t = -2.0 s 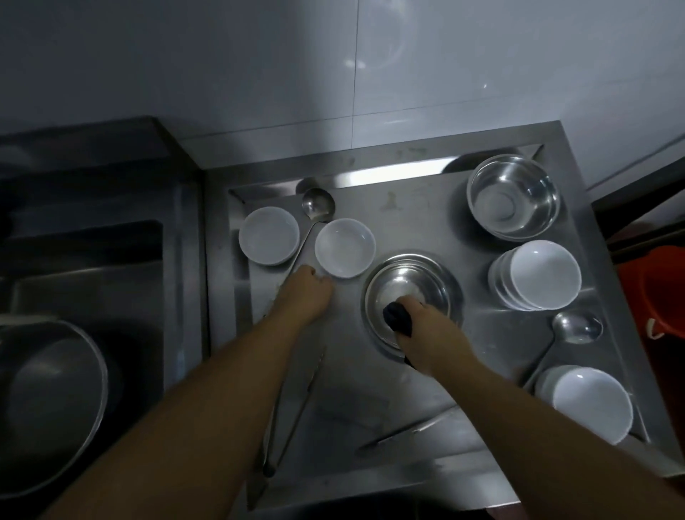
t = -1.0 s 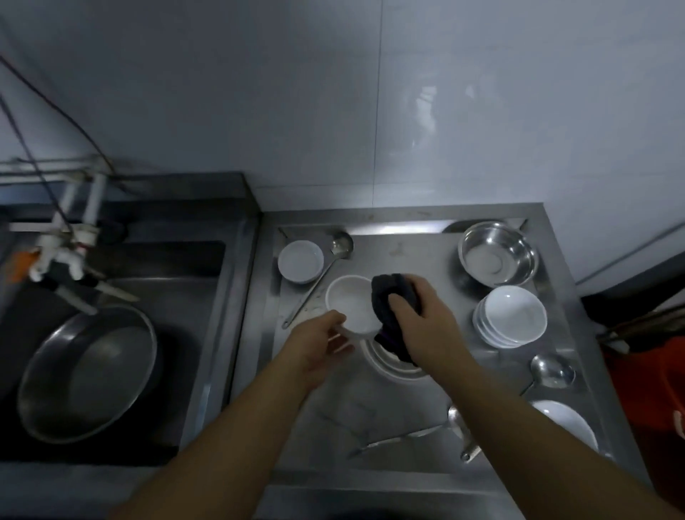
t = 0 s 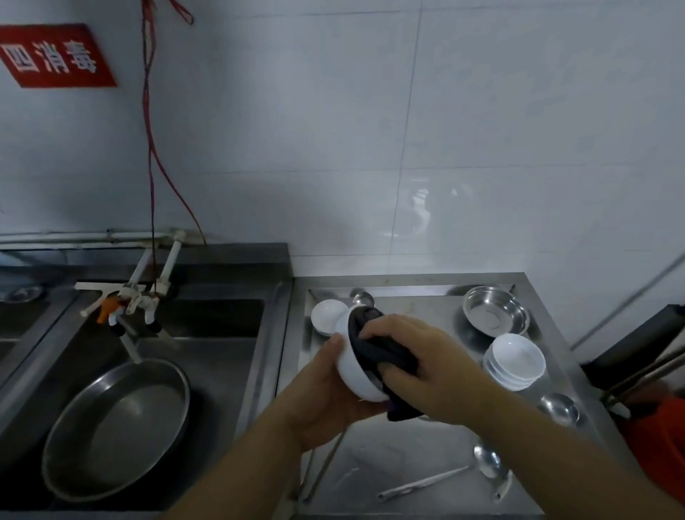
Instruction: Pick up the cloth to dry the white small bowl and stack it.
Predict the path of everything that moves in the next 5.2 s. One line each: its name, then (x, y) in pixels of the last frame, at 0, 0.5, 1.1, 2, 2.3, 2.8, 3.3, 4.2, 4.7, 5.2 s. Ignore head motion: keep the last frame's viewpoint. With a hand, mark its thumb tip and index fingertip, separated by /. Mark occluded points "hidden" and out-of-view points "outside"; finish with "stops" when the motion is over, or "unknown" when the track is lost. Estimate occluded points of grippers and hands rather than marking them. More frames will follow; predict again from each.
dark cloth with purple patch: (383, 356) (343, 349) (341, 357) (327, 368) (316, 320) (364, 376) (356, 357) (365, 377) (314, 315) (377, 325)
small white bowl: (359, 356) (316, 338) (314, 333) (302, 342) (305, 340) (313, 339) (319, 352) (326, 316) (318, 357) (338, 340)
left hand: (355, 331)/(386, 335) (312, 321)/(343, 318) (319, 325)/(350, 317) (295, 327)/(344, 339) (294, 321)/(345, 315) (304, 318)/(335, 315) (329, 353)/(323, 305) (283, 312)/(308, 303) (321, 353)/(340, 330) (317, 355)/(337, 326)
right hand: (382, 369)/(360, 338) (334, 342)/(323, 322) (323, 324)/(311, 326) (308, 326)/(294, 343) (306, 317)/(295, 294) (316, 330)/(323, 346) (342, 306)/(322, 320) (357, 313)/(350, 332) (308, 350)/(300, 317) (365, 288)/(346, 292)

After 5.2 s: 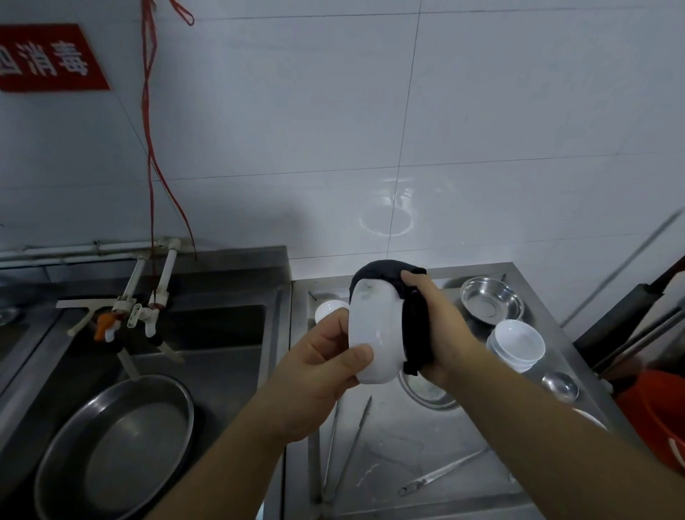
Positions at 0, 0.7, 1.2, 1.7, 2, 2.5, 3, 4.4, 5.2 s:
dark cloth with purple patch: (411, 313) (413, 314) (416, 318) (415, 324) (398, 325) (412, 338) (449, 368) (658, 447) (630, 427)
small white bowl: (377, 330) (382, 317) (387, 317) (389, 310) (370, 298) (376, 307) (418, 326) (606, 429) (588, 434)
left hand: (368, 344)/(378, 315) (369, 323)/(378, 306) (377, 325)/(383, 298) (383, 331)/(387, 316) (376, 329)/(376, 324) (392, 349)/(393, 338) (415, 342)/(409, 312) (575, 422)/(580, 415) (554, 428)/(552, 420)
right hand: (398, 277)/(376, 284) (401, 275)/(378, 283) (404, 282)/(380, 296) (406, 290)/(386, 303) (402, 300)/(393, 295) (397, 295)/(410, 304) (446, 319)/(449, 323) (636, 428)/(647, 421) (622, 434)/(626, 423)

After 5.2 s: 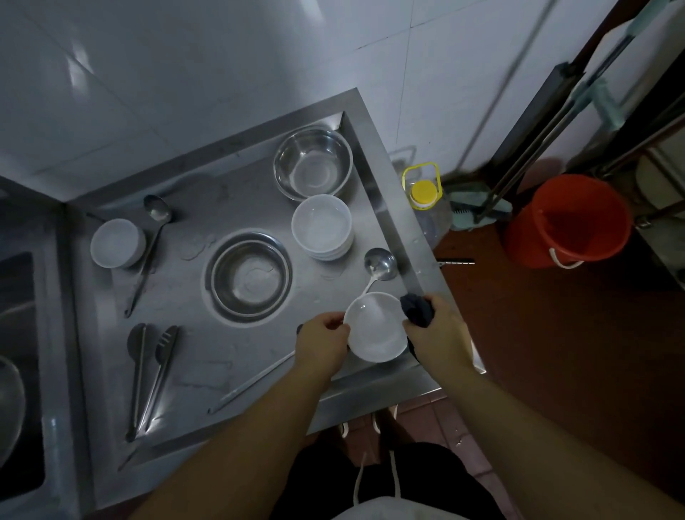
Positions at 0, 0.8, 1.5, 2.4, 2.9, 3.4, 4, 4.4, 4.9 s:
dark cloth with purple patch: (417, 312) (294, 287) (172, 298) (166, 300) (16, 308) outside outside outside outside
small white bowl: (118, 243) (118, 243) (118, 243) (118, 254) (65, 306) outside outside outside outside
left hand: (343, 328)/(347, 316) (223, 337)/(229, 321) (106, 324)/(117, 315) (111, 269)/(115, 270) (55, 324)/(76, 316) outside outside outside outside
right hand: (406, 322)/(414, 308) (285, 298)/(295, 286) (165, 309)/(174, 292) (160, 300)/(163, 293) (5, 298)/(8, 289) outside outside outside outside

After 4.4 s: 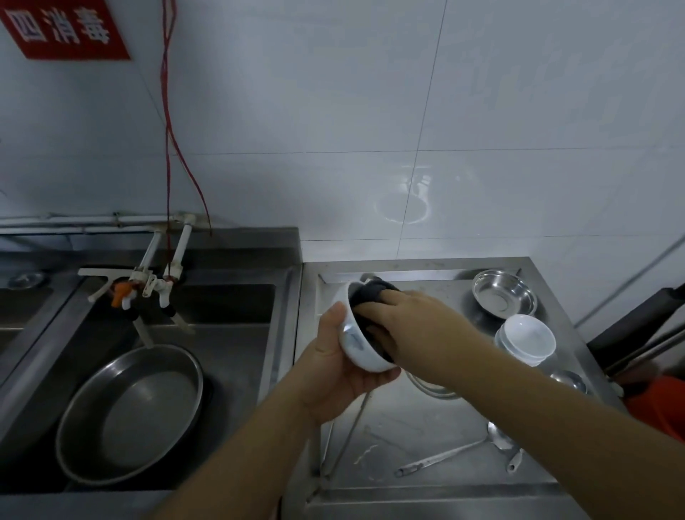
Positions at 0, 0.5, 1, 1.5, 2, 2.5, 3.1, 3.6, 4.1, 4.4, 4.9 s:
dark cloth with purple patch: (371, 306) (399, 361) (368, 308) (404, 355) (391, 359) (400, 355) (418, 357) (404, 370) (353, 321) (381, 302) (411, 339)
small white bowl: (363, 328) (354, 337) (352, 339) (360, 339) (360, 335) (370, 337) (379, 321) (358, 319) (354, 358) (366, 347) (376, 331)
left hand: (352, 302)/(381, 316) (364, 322)/(388, 333) (356, 323)/(372, 326) (358, 321)/(394, 331) (370, 315)/(372, 317) (386, 337)/(374, 299) (339, 325)/(373, 341) (322, 310)/(342, 304) (358, 359)/(372, 335) (363, 353)/(369, 338) (366, 343)/(376, 317)
right hand: (371, 331)/(351, 312) (359, 335)/(356, 357) (353, 339)/(343, 318) (373, 312)/(362, 319) (368, 324)/(361, 324) (384, 308)/(370, 306) (408, 292)/(381, 296) (405, 317)/(396, 326) (349, 346)/(343, 322) (378, 285)/(370, 275) (406, 296)/(387, 297)

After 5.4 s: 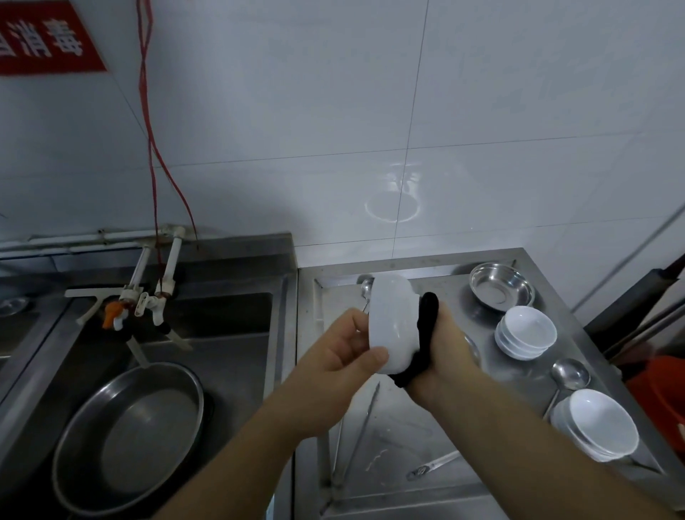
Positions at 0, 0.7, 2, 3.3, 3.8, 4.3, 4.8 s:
dark cloth with purple patch: (423, 338) (421, 331) (406, 352) (436, 447) (450, 473) (468, 483) (460, 497)
small white bowl: (393, 324) (390, 319) (372, 342) (400, 394) (407, 428) (401, 442) (489, 442)
left hand: (384, 349)/(389, 329) (388, 363)/(392, 323) (390, 362)/(400, 353) (402, 437)/(413, 417) (377, 415)/(385, 414) (373, 436)/(371, 432) (459, 439)/(459, 435)
right hand: (415, 299)/(395, 310) (410, 293)/(391, 302) (411, 323)/(404, 319) (427, 403)/(425, 406) (439, 429)/(438, 429) (462, 466)/(463, 453) (523, 434)/(510, 440)

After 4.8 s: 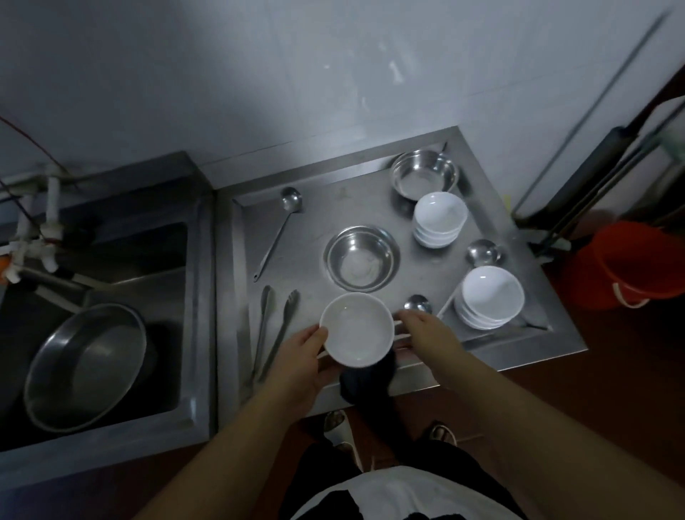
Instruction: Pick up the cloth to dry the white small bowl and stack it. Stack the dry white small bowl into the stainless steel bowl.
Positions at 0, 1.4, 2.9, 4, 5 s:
small white bowl: (356, 329) (495, 294) (503, 253) (427, 149) (425, 155)
stack of small white bowls: (487, 300) hidden (505, 262) (427, 165) (426, 168)
left hand: (326, 331)/(329, 327) (467, 300)/(467, 294) (473, 256)/(483, 261) (407, 147)/(416, 164) (401, 207)/(401, 219)
right hand: (398, 317)/(388, 324) (522, 287)/(515, 284) (525, 224)/(514, 244) (449, 123)/(439, 151) (450, 187)/(445, 200)

